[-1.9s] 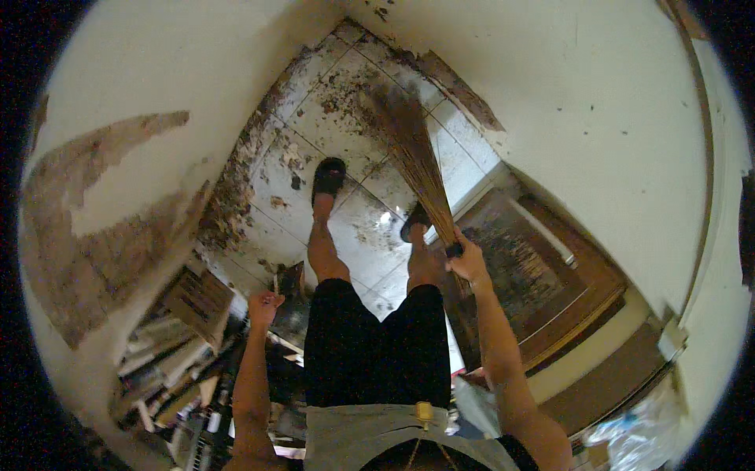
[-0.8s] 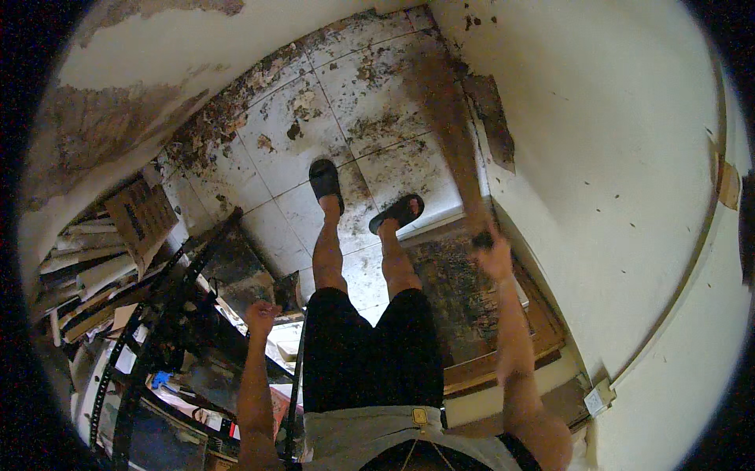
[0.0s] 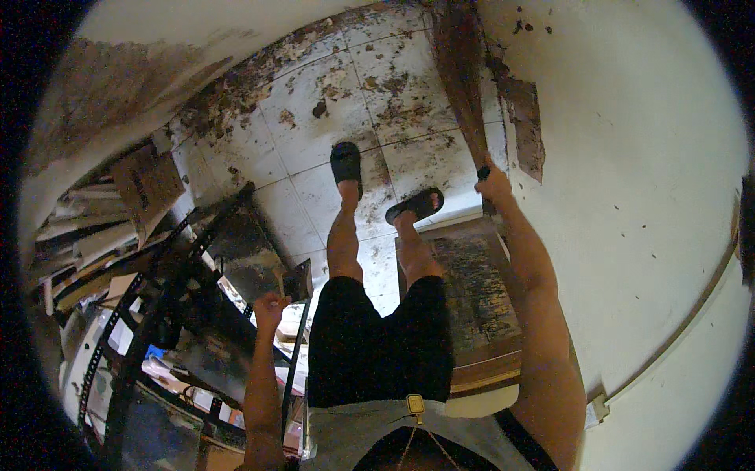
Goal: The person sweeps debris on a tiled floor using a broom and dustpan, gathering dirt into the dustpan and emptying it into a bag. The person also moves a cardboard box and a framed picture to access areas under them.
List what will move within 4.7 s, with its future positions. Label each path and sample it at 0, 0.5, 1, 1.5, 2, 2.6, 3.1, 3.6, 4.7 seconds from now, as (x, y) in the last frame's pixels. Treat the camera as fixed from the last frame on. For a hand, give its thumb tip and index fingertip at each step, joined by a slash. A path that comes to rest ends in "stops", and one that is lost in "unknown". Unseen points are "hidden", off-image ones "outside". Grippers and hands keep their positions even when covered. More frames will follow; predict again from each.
stick broom: (465, 94) (503, 103) (435, 174) (424, 113) (289, 204) (180, 179) (170, 205) (196, 188) (171, 161)
small dark photograph: (297, 281) (308, 287) (285, 291) (290, 304) (302, 306) (311, 321) (310, 317) (303, 321) (307, 324)
left hand: (287, 300)/(279, 302) (299, 306)/(292, 305) (282, 309)/(279, 313) (289, 321)/(285, 326) (304, 322)/(302, 325) (314, 338)/(315, 342) (312, 336)/(314, 338) (304, 339)/(306, 341) (307, 341)/(308, 346)
right hand: (481, 191)/(489, 161) (515, 203)/(528, 170) (479, 272)/(486, 240) (463, 203)/(466, 167) (379, 303)/(365, 254) (203, 196)/(204, 189) (190, 222)/(192, 207) (216, 229)/(224, 200) (184, 181)/(188, 176)

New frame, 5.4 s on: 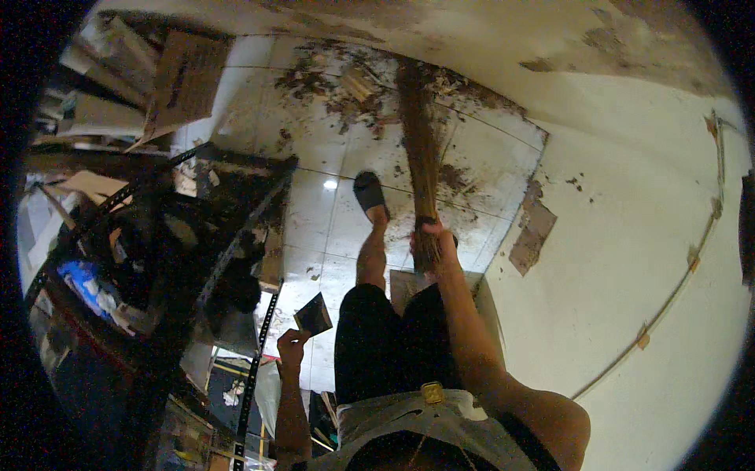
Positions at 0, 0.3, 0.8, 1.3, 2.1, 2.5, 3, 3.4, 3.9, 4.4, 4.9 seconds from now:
stick broom: (420, 159) (493, 196) (510, 210) (507, 197) (494, 157) (442, 188) hidden hidden hidden hidden (309, 381)
small dark photograph: (313, 316) (326, 317) (373, 335) (375, 358) (307, 377) (335, 394) (351, 431) (392, 468) outside hidden hidden
left hand: (308, 335)/(303, 337) (317, 334)/(312, 337) (360, 351)/(358, 354) (367, 373)/(366, 376) (314, 384)/(317, 383) (340, 396)/(342, 395) (361, 426)/(363, 423) (404, 469)/(404, 467) outside (258, 428)/(257, 427) (215, 397)/(211, 392)
right hand: (427, 229)/(424, 217) (520, 297)/(522, 262) (534, 282)/(535, 255) (539, 254)/(537, 232) (529, 230)/(530, 202) (486, 226)/(479, 208) (441, 159)/(447, 157) (353, 239)/(363, 229) (305, 300)/(316, 291) (278, 329)/(285, 325) (318, 390)/(322, 388)

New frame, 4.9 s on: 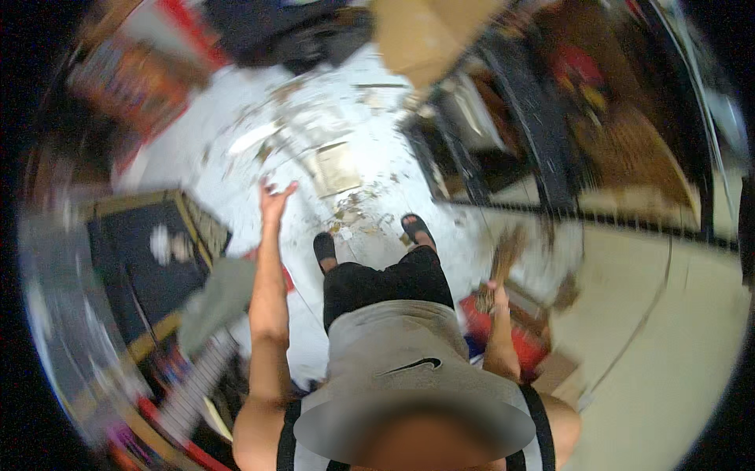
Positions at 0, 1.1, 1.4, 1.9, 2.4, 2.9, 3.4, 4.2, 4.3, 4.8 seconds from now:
stick broom: (503, 261) (553, 292) (579, 297) (562, 271) (553, 229) (581, 255) (556, 228) (555, 226) (558, 235) (541, 244)
white long-handled dustpan: (334, 168) (452, 252) (521, 236) (544, 201) (539, 194) stops
left hand: (295, 186)/(267, 179) (540, 267)/(526, 272) (604, 244)/(593, 250) (616, 187)/(609, 192) (615, 181)/(611, 183) (616, 175)/(611, 177) (616, 173)/(609, 178) (620, 166)/(612, 170) (620, 167)/(612, 170) (613, 171)/(609, 172)
right hand: (489, 282)/(486, 286) (525, 316)/(525, 310) (559, 294)/(558, 295) (547, 269)/(545, 275) (542, 261)/(543, 257) (568, 269)/(570, 269) (548, 271)/(547, 263) (545, 248)/(542, 248) (551, 259)/(547, 260) (531, 240)/(526, 246)

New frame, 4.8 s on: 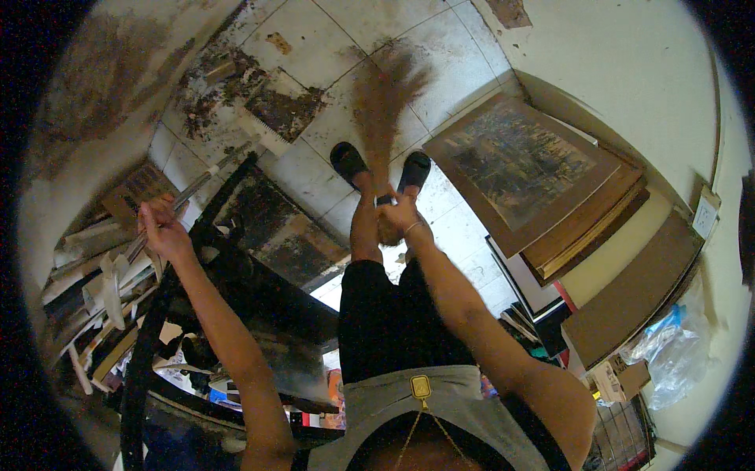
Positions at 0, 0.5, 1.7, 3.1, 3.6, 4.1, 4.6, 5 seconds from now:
stick broom: (381, 135) (473, 144) (319, 173) outside (331, 57) (228, 35) (270, 38) (227, 30)
white long-handled dustpan: (278, 111) (288, 108) (273, 116) (246, 102) (239, 95) (215, 127) (199, 132) (204, 138)
gold picture frame piece: (219, 71) (219, 71) (219, 71) (219, 71) (219, 71) (230, 86) (244, 106) (244, 108)
left hand: (142, 205)/(157, 217) (143, 206)/(155, 219) (133, 211)/(144, 215) (156, 280)/(177, 273) (190, 298)/(212, 285) (248, 325)/(262, 295) (228, 287)/(242, 265) (230, 284)/(250, 265)
right hand: (381, 207)/(391, 191) (462, 217)/(474, 187) (325, 249)/(335, 219) (441, 36)/(443, 24) (454, 74)/(416, 48) outside/(268, 0) outside outside

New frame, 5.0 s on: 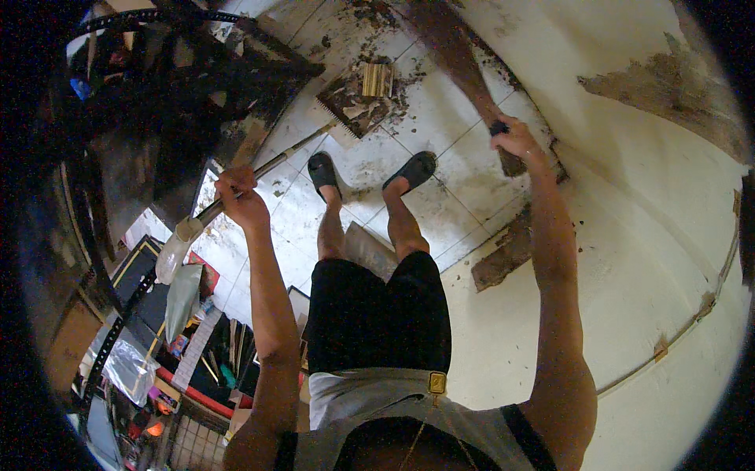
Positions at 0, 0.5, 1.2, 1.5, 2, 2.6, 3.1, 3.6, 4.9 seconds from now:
stick broom: (466, 77) (390, 148) (435, 93) (408, 145) (561, 131) (566, 144) hidden hidden hidden
white long-handled dustpan: (352, 105) (336, 108) (331, 115) (333, 115) (330, 129) (291, 197) (210, 313) (189, 359) (158, 377)
gold picture frame piece: (376, 80) (367, 95) (353, 116) (349, 123) (343, 133) (308, 190) (227, 288) (294, 191) (182, 292)
left hand: (214, 182)/(238, 191) (209, 191)/(234, 194) (228, 219)/(251, 220) (238, 210)/(255, 210) (223, 323)/(247, 306) (246, 403)/(266, 387) (249, 436)/(261, 424) (244, 450)/(242, 436) (188, 417)/(186, 410)
right hand: (496, 151)/(494, 117) (445, 227)/(437, 191) (472, 166)/(467, 134) (486, 212)/(469, 175) (633, 192)/(619, 160) (606, 187)/(614, 165) (313, 185)/(306, 167) (253, 236)/(242, 222) (169, 327)/(160, 323)

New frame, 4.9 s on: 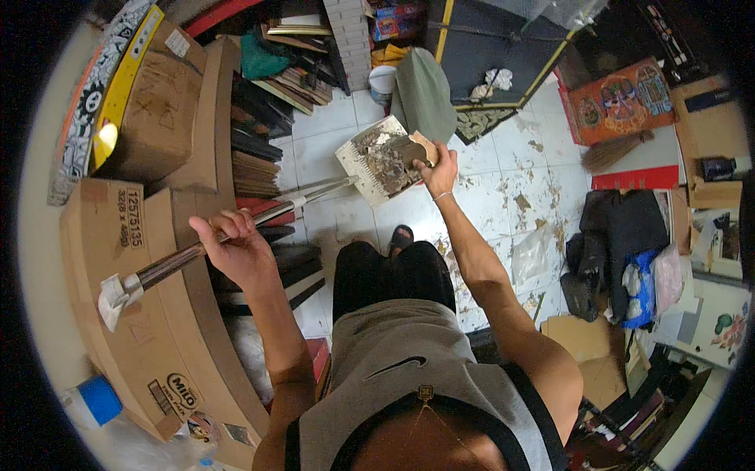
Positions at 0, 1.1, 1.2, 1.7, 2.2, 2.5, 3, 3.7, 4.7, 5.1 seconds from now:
white long-handled dustpan: (380, 160) (303, 28) (310, 32) (353, 35) (363, 47) (372, 32) (403, 40) (433, 21) outside hidden
gold picture frame piece: (422, 148) outside hidden hidden hidden hidden hidden hidden hidden hidden
gray-green bag: (422, 97) (422, 97) (422, 97) (422, 97) (421, 114) (414, 132) (423, 132) (432, 132) (408, 129) (403, 126)
left hand: (187, 225)/(223, 240) (195, 75)/(210, 84) (187, 83)/(205, 89) (176, 62)/(201, 77) unknown
right hand: (417, 162)/(439, 144) outside outside (413, 1)/(413, 2) (420, 108)/(414, 104) (409, 137)/(400, 131) (411, 124)/(404, 122) (411, 120)/(408, 122) (415, 86)/(417, 82) (432, 93)/(435, 92)

